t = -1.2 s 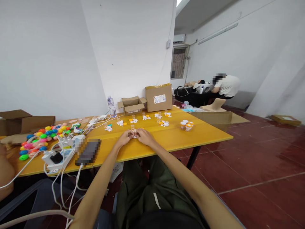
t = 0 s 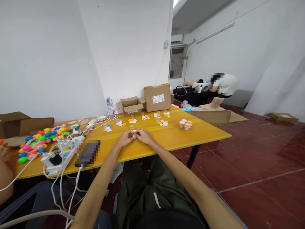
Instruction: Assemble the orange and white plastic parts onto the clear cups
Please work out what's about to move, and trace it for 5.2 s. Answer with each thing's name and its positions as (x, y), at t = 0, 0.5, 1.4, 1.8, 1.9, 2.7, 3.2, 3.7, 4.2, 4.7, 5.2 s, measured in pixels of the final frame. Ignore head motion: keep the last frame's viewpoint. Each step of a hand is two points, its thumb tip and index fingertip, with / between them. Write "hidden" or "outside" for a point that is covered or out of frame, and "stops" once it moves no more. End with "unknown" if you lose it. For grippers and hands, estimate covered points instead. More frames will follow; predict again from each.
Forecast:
white plastic disc: (134, 135) (134, 134) (138, 129) (139, 129) (139, 129) (136, 130) (133, 140) stops
left hand: (135, 138)/(134, 137) (135, 136)/(134, 135) (135, 137)/(136, 134) (135, 137)/(135, 138) (135, 137)/(135, 139) (132, 134)/(134, 137) (130, 130)/(130, 132) (133, 131)/(134, 133) (132, 132)/(133, 133) (132, 134)/(133, 136) (128, 131)/(129, 132)
right hand: (135, 136)/(132, 137) (135, 133)/(132, 135) (139, 129)/(139, 128) (140, 130)/(138, 129) (139, 129)/(137, 130) (138, 129)/(136, 130) (132, 135)/(130, 135) (133, 134)/(131, 135) (134, 135)/(134, 136) (136, 134)/(135, 135) (130, 143)/(131, 143)

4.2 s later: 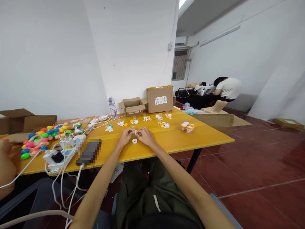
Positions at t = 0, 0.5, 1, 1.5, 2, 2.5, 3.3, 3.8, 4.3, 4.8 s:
white plastic disc: (134, 141) (134, 141) (133, 141) (129, 137) hidden hidden hidden hidden hidden hidden
left hand: (133, 132)/(134, 134) (133, 135)/(135, 136) (129, 131)/(131, 132) (122, 127)/(124, 127) (123, 126)/(123, 125) (123, 127)/(124, 126) (124, 127)/(125, 128) stops
right hand: (135, 135)/(135, 137) (137, 135)/(136, 136) (131, 143)/(132, 143) (129, 137)/(128, 134) (127, 135)/(128, 135) (135, 130)/(135, 131) (137, 129)/(138, 129) (141, 128)/(141, 128) (141, 129)/(142, 128) (140, 132)/(140, 127)

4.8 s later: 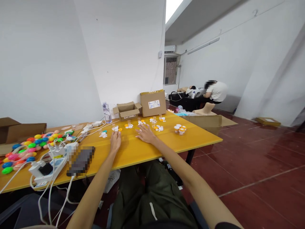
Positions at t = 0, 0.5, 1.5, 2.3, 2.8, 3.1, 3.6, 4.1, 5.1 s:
left hand: (120, 132)/(121, 135) (123, 137)/(124, 137) (146, 142)/(147, 140) (131, 139)/(132, 140) (130, 138)/(130, 137) (128, 136)/(128, 136) (128, 136)/(127, 138) (128, 135)/(127, 136) (127, 133)/(126, 139)
right hand: (135, 137)/(135, 132) (156, 133)/(154, 125) (170, 133)/(168, 129) (138, 143)/(134, 138) (126, 136)/(128, 136) (125, 137)/(127, 137) (125, 141)/(128, 138) stops

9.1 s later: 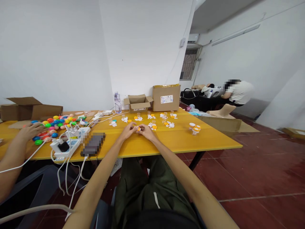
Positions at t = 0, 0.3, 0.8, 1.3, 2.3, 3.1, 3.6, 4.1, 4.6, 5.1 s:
small white plastic insert: hidden hidden (137, 127) (137, 127) (137, 128) (135, 129) (134, 129) (134, 130) (133, 130) (130, 125)
left hand: (138, 127)/(137, 128) (138, 125)/(133, 131) (134, 123)/(132, 125) (128, 127)/(128, 126) (134, 126)/(134, 125) (136, 130)/(136, 131) (136, 130)/(136, 131) (136, 131)/(136, 132) (136, 131)/(136, 131) (132, 125)/(133, 126)

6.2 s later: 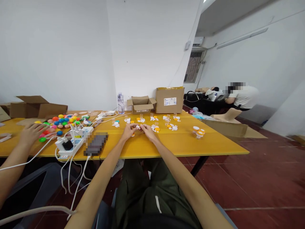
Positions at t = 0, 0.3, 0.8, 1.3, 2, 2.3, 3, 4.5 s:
right hand: (138, 125)/(138, 130) (137, 126)/(137, 130) (138, 125)/(140, 132) (138, 125)/(140, 132) (137, 126)/(137, 131) (135, 128)/(135, 129) stops

